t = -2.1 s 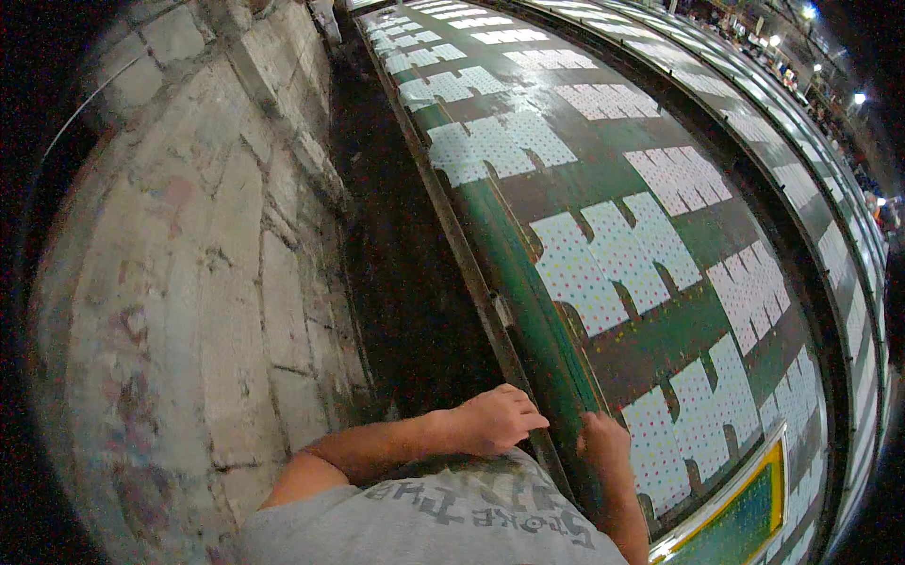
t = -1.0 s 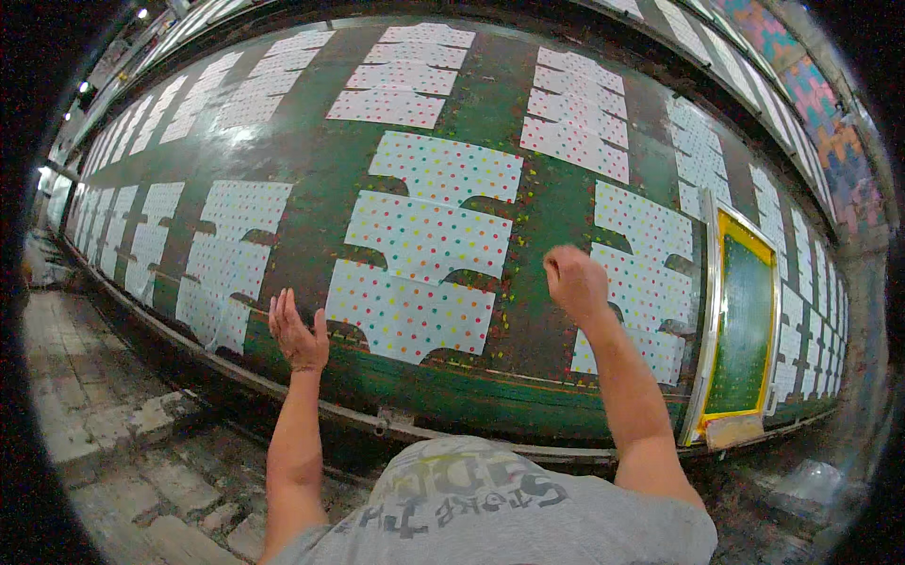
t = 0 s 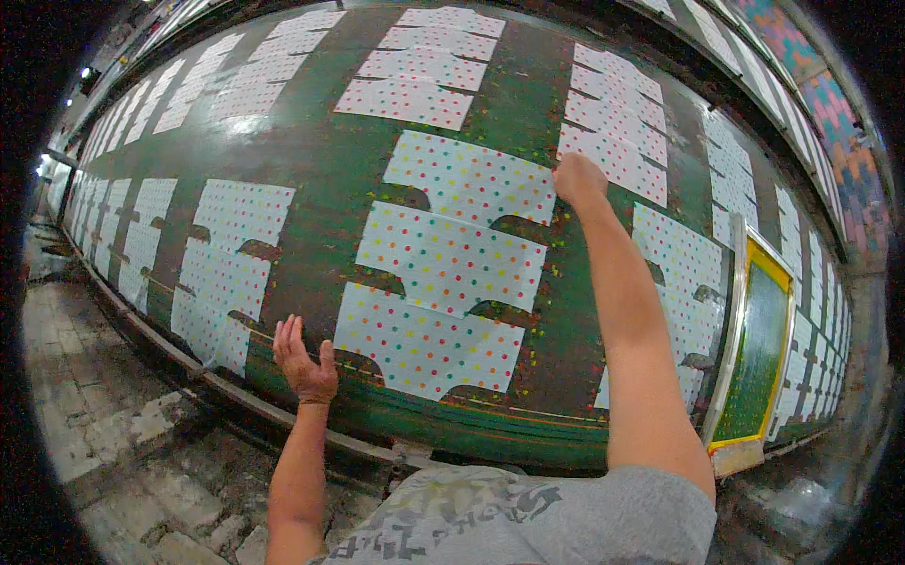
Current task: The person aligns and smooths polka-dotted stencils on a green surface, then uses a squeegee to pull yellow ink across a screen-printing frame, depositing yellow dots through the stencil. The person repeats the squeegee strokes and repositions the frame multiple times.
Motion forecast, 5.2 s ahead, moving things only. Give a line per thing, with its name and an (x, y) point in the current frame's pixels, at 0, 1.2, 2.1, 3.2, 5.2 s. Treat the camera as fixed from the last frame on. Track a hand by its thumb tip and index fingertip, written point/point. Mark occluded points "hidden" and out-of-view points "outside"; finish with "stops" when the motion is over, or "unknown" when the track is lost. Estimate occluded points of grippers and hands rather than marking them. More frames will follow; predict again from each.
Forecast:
polka-dotted fabric piece: (471, 179) (381, 447) (401, 413) stops
polka-dotted fabric piece: (679, 247) (679, 247) (679, 247) (658, 241) (622, 436)
left hand: (326, 339)/(295, 317) (322, 417)/(331, 392) (307, 345)/(296, 321) (559, 392)/(557, 361) (582, 412)/(587, 388)
right hand: (558, 172)/(567, 172) (507, 493)/(511, 493) (533, 415)/(537, 407) (716, 257)/(716, 258) (681, 435)/(680, 432)

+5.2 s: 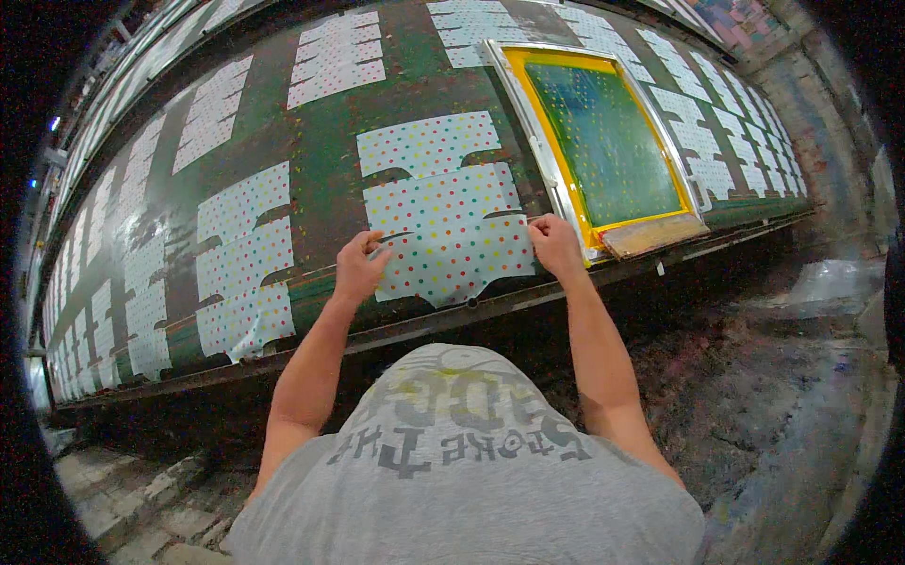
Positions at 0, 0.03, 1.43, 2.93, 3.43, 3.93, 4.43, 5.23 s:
screen-printing frame with yellow ink: (601, 144) (601, 144) (601, 144) (602, 151) (627, 145) (624, 143) (660, 132) (695, 149)
polka-dotted fabric piece: (455, 261) (456, 262) (436, 259) stops
left hand: (386, 254)/(378, 231) (383, 251)/(375, 229) (541, 211)/(538, 201) (489, 162)/(473, 159) (468, 167)/(453, 172) (464, 175)/(446, 180) (511, 143)/(496, 146) (644, 151)/(636, 152)
right hand: (530, 228)/(534, 230) (529, 225)/(532, 226) (596, 267)/(598, 258) (704, 229)/(709, 226) (697, 201)/(698, 186) (694, 189)/(689, 179) (718, 174)/(714, 164) (744, 185)/(740, 180)

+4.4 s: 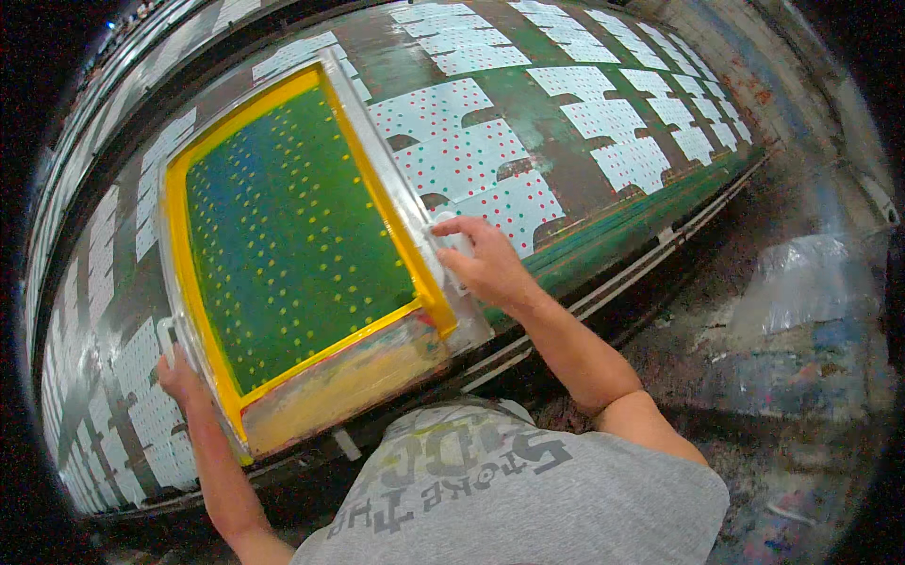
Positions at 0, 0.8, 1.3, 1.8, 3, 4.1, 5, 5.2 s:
screen-printing frame with yellow ink: (294, 243) (467, 183) (488, 177) (462, 189) (467, 194) (444, 168) (463, 184) (469, 188)
wooden squeegee: (346, 384) (346, 384) (346, 384) (524, 299) (526, 286) (392, 79) (424, 122) (450, 158)
left hand: (175, 346)/(173, 348) (297, 279)/(292, 284) (320, 268)/(312, 274) (333, 267)/(321, 271) (343, 252)/(319, 251) (343, 276)/(317, 275) (335, 274)/(313, 271) (337, 263)/(315, 262)
right hand: (442, 255)/(437, 233) (590, 204)/(584, 193) (607, 208)/(605, 188) (573, 305)/(556, 291) (544, 281)/(521, 274) (412, 67)/(390, 65) (446, 110)/(418, 110) (470, 148)/(448, 145)

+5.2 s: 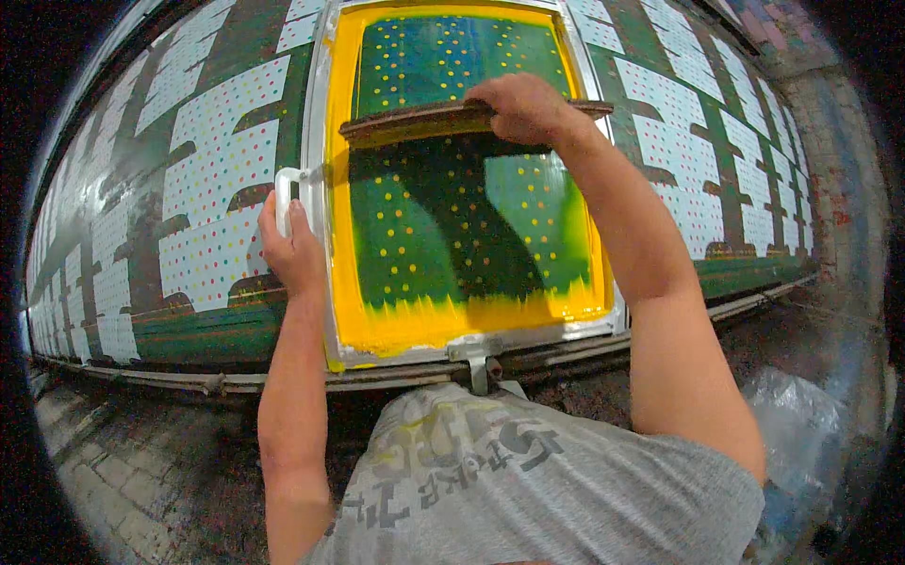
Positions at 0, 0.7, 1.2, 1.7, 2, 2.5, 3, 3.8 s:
screen-printing frame with yellow ink: (470, 167) (473, 173) (458, 157) (477, 158) (480, 157) (547, 141) (673, 171) (694, 183)
wooden squeegee: (474, 120) (491, 302) (475, 322) (486, 324) stops
left hand: (292, 203)/(274, 192) (303, 194)/(281, 179) (281, 201)/(267, 197) (272, 207)/(263, 209) (271, 210)/(263, 213) (300, 185)/(293, 185) (510, 167)/(499, 165) (556, 181)/(545, 179)
right hand: (495, 118)/(472, 104) (509, 322)/(485, 304) (554, 343)/(537, 326) (622, 263)/(624, 234) (626, 260)/(624, 236) (679, 237)/(677, 220) (733, 242)/(731, 234) (742, 258)/(749, 242)

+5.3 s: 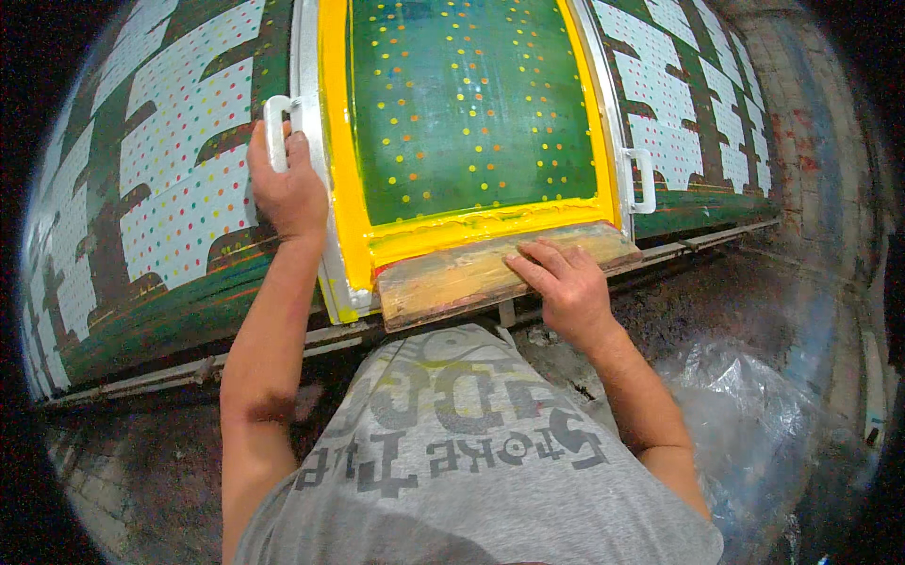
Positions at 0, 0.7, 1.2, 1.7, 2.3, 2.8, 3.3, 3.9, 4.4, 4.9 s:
screen-printing frame with yellow ink: (470, 110) (457, 85) (452, 78) (449, 91) (455, 94) (474, 93) (467, 93) (488, 90) (488, 86) (575, 76)
wooden squeegee: (505, 275) (457, 26) outside outside (480, 104) (508, 246) (519, 259) (531, 261) stops
left hand: (298, 134)/(265, 122) (275, 160)/(251, 143) (270, 169)/(250, 154) (267, 169)/(251, 154) (276, 145)/(258, 129) (285, 135)/(259, 119) (266, 143)/(249, 131) (244, 155)/(228, 157) (248, 161)/(238, 165) (303, 110)/(293, 111)
right hand: (539, 280)/(513, 256) (491, 23)/(463, 9) outside outside (524, 97)/(490, 89) (542, 243)/(516, 228) (528, 278)/(518, 256) (631, 199)/(643, 172) (645, 185)/(642, 166) (692, 169)/(689, 152)

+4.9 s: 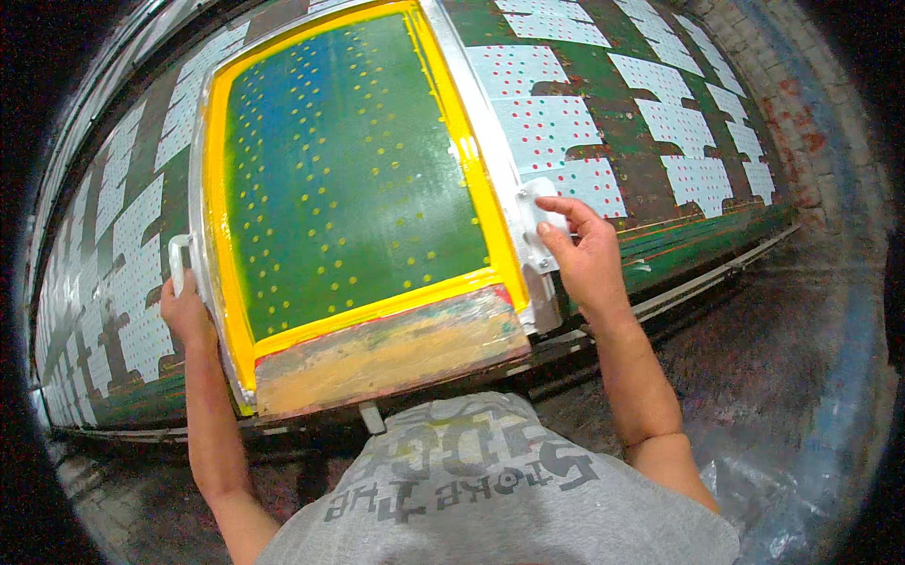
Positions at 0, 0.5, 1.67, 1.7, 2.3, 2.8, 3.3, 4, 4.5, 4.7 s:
screen-printing frame with yellow ink: (346, 181) (509, 153) (512, 162) (512, 158) (509, 155) (514, 149) (504, 154) (496, 152) (503, 163) (503, 164)
wooden squeegee: (390, 353) (390, 353) (569, 315) (569, 314) (567, 315) (552, 240) (482, 56) (465, 20) (504, 115) (532, 178)
left hand: (188, 272)/(186, 271) (319, 230)/(313, 233) (370, 202)/(352, 200) (369, 196)/(351, 194) (365, 167)/(365, 169) (352, 170)/(353, 166) (347, 185)/(348, 178) (346, 187)/(351, 182) (344, 175)/(348, 169) (345, 167)/(347, 164)
right hand: (543, 229)/(540, 203) (657, 214)/(653, 199) (618, 320)/(603, 305) (620, 317)/(604, 302) (610, 300)/(583, 290) (573, 244)/(549, 227) (496, 55)/(473, 45) (493, 9)/(475, 7) (532, 108)/(506, 100) (557, 173)/(531, 167)

